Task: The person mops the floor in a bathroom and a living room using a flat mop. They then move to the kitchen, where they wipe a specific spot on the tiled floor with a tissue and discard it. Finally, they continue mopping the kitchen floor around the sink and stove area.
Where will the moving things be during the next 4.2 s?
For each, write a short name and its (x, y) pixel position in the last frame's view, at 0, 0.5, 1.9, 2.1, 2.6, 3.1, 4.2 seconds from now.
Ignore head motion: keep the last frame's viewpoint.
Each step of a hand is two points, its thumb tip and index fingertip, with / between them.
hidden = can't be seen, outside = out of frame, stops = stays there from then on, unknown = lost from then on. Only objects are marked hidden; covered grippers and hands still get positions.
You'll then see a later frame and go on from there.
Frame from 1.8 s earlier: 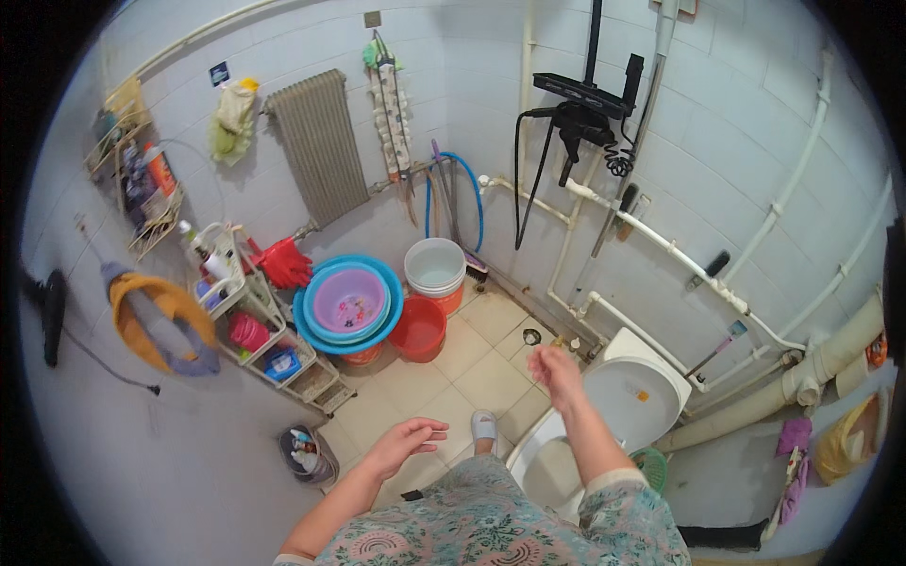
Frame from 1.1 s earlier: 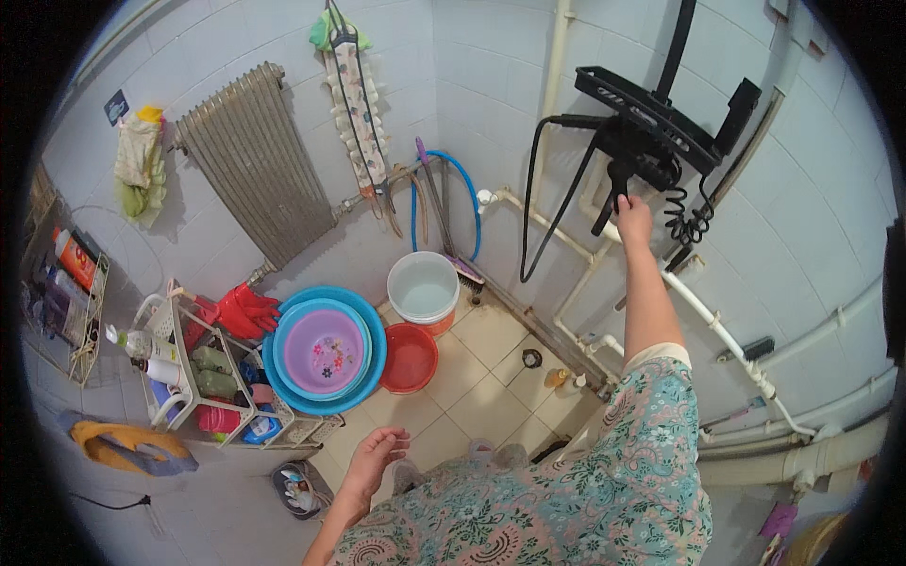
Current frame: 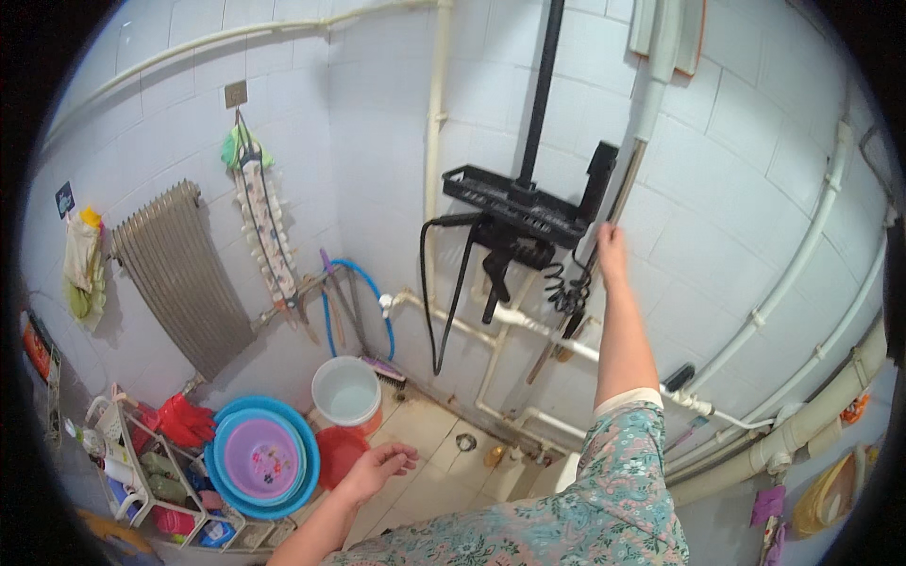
flat mop with a steel pole: (613, 216) (644, 185) (321, 529) (327, 534) outside outside (321, 529)
left hand: (404, 458)/(414, 454) (424, 453)/(431, 448) outside outside outside outside (305, 547)/(308, 526)
right hand: (600, 225)/(605, 230) (627, 193)/(625, 207) (466, 396)/(467, 407) (422, 451)/(427, 461) (474, 476)/(477, 486) (478, 474)/(478, 483) (331, 507)/(331, 509)

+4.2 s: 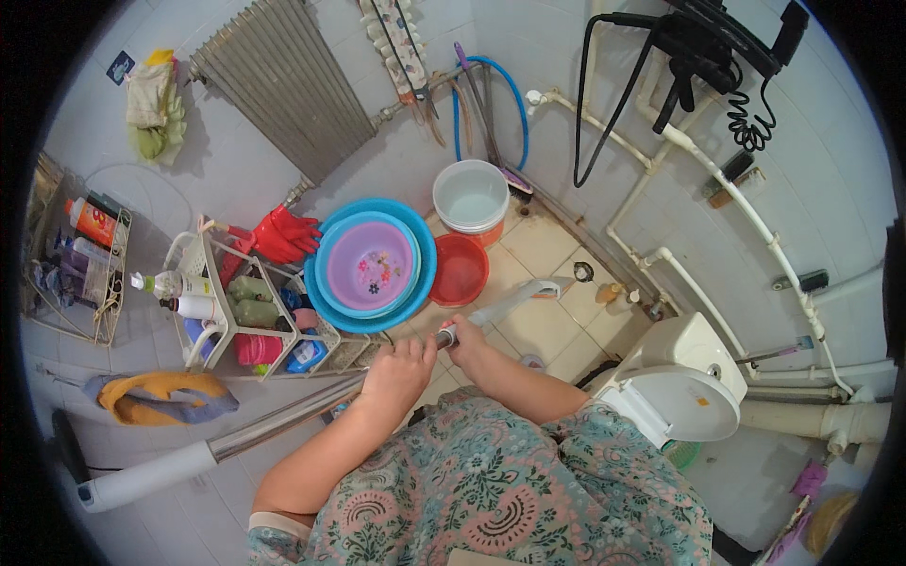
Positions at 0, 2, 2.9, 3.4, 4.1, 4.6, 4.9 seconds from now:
flat mop with a steel pole: (439, 341) (551, 262) (491, 282) (536, 245) (543, 220) (533, 248) (527, 231)
left hand: (416, 364)/(426, 337) (531, 308)/(515, 269) (362, 330)/(334, 324) (500, 246)/(467, 245) (517, 165)/(490, 181) unknown
right hand: (448, 316)/(447, 320) (618, 234)/(616, 239) (553, 252)/(549, 257) (538, 242)/(536, 246) (548, 224)/(548, 228) (554, 251)/(554, 254) (544, 232)/(544, 237)

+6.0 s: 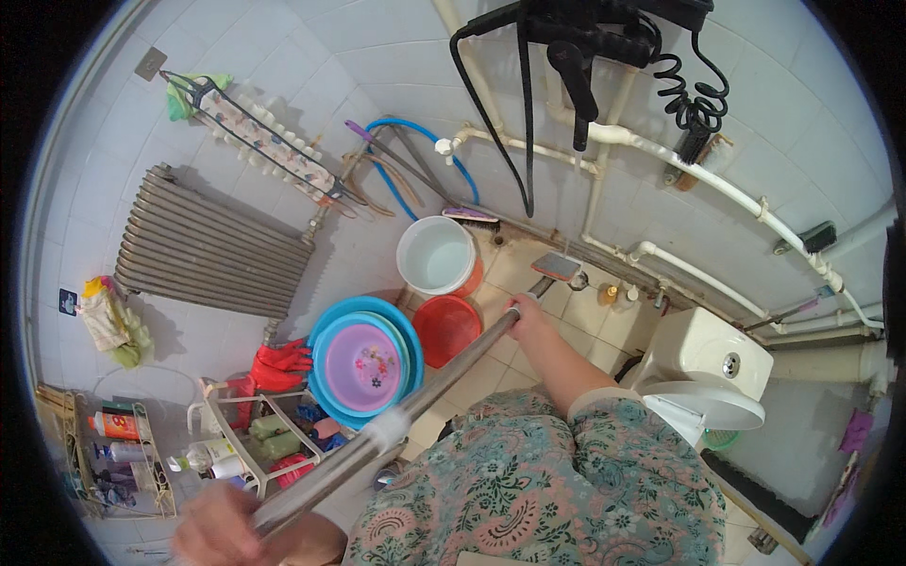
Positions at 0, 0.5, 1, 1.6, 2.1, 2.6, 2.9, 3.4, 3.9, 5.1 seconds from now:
flat mop with a steel pole: (446, 379) (482, 340) (457, 342) (452, 384) (445, 396) (477, 374) (456, 366) (450, 348) (454, 337) (405, 355)
black faucet lever: (579, 88) (579, 88) (579, 88) (579, 88) (579, 88) (579, 88) (579, 88) (581, 78) (584, 77) (607, 81)
left hand: (196, 563)/(217, 552) (410, 402)/(404, 404) (392, 405)/(389, 411) (253, 517)/(267, 514) outside/(233, 563) (415, 453)/(405, 456) (372, 447)/(370, 451) (381, 394)/(377, 410) (381, 395)/(381, 405) (277, 430)/(280, 417)
right hand: (520, 294)/(521, 298) (500, 305)/(501, 309) (474, 305)/(476, 305) (522, 310)/(523, 315) (523, 304)/(526, 308) (523, 311)/(520, 317) (511, 308)/(508, 313) (571, 152)/(584, 107) (593, 144)/(585, 101) (448, 322)/(442, 325)

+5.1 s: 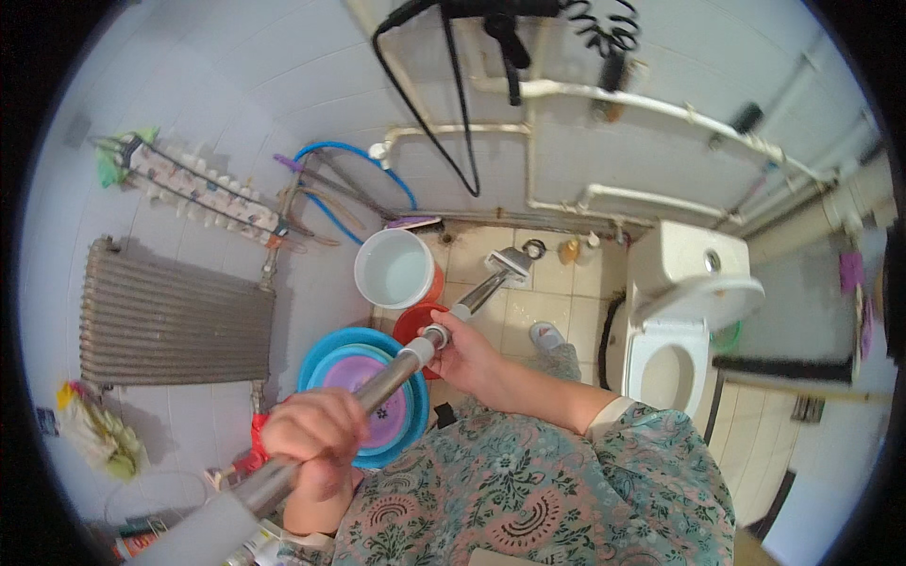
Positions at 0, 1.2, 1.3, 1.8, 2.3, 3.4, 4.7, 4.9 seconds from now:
flat mop with a steel pole: (420, 350) (749, 543) (765, 535) (794, 493) (816, 495) hidden hidden hidden
right hand: (439, 313)/(434, 320) (736, 493)/(730, 488) (754, 493)/(748, 487) (765, 471)/(762, 467) (791, 479)/(790, 477) (798, 539)/(798, 539) unknown

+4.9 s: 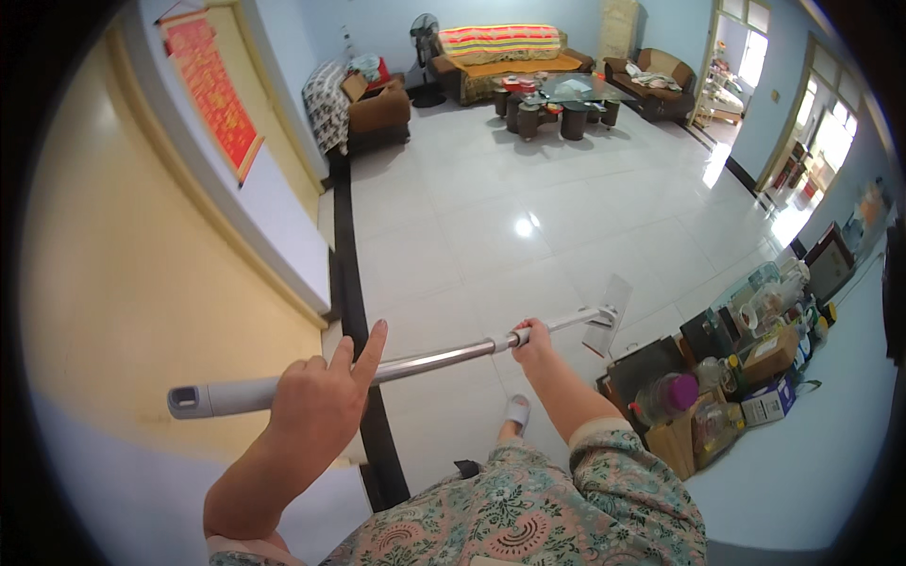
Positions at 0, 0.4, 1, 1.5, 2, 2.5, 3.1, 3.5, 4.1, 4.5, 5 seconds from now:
flat mop with a steel pole: (494, 345) (518, 240) (585, 131) (656, 124) (677, 127) (710, 106) (724, 105) (736, 125) (764, 139) (781, 142) (797, 160)
left hand: (354, 378)/(365, 341) (436, 216)/(439, 211) (524, 88)/(532, 82) (633, 70)/(643, 74) (677, 89)/(683, 93) (715, 71)/(716, 71) (720, 97)/(720, 96) (735, 122)/(735, 123) (761, 137)/(759, 138) (780, 141)/(779, 142) (797, 158)/(795, 158)
right hand: (525, 319)/(526, 322) (541, 244)/(542, 247) (609, 157)/(607, 159) (661, 158)/(657, 161) (673, 158)/(669, 163) (702, 136)/(704, 139) (730, 120)/(731, 119) (744, 135)/(744, 134) (768, 143)/(769, 141) (789, 144)/(786, 148) (801, 161)/(801, 163)

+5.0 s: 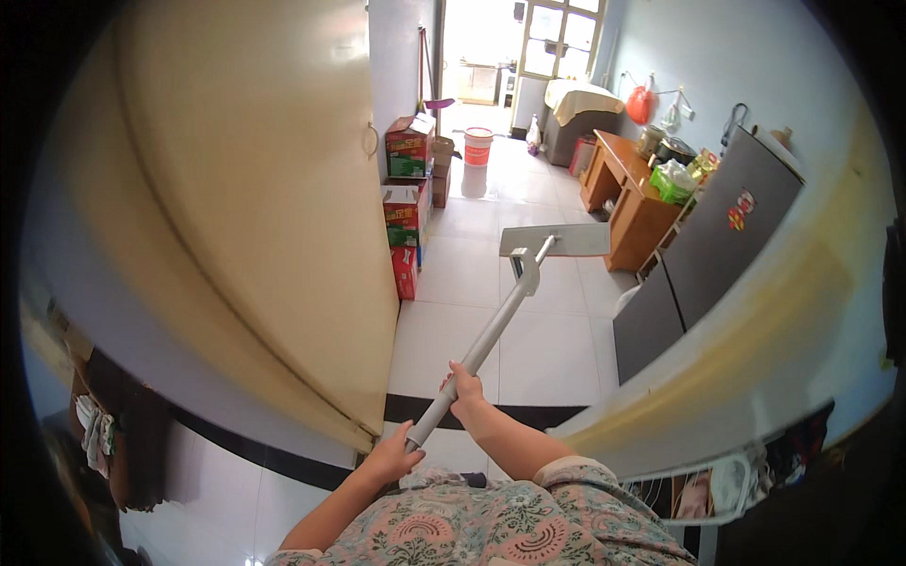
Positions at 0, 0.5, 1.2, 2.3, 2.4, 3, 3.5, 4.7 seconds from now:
flat mop with a steel pole: (426, 426) (479, 300) (529, 193) (522, 99) (517, 91) (504, 73) (499, 69) (486, 62)
left hand: (423, 455)/(411, 428) (478, 317)/(466, 308) (531, 190)/(524, 187) (527, 81)/(523, 78) (520, 72)/(519, 70) (498, 47)/(495, 46) (502, 51)/(499, 52) (486, 48)/(484, 49)
right hand: (451, 361)/(455, 369) (491, 267)/(493, 273) (529, 188)/(531, 191) (529, 114)/(530, 115) (523, 109)/(523, 110) (506, 92)/(506, 93) (494, 82)/(493, 84) (484, 73)/(483, 73)

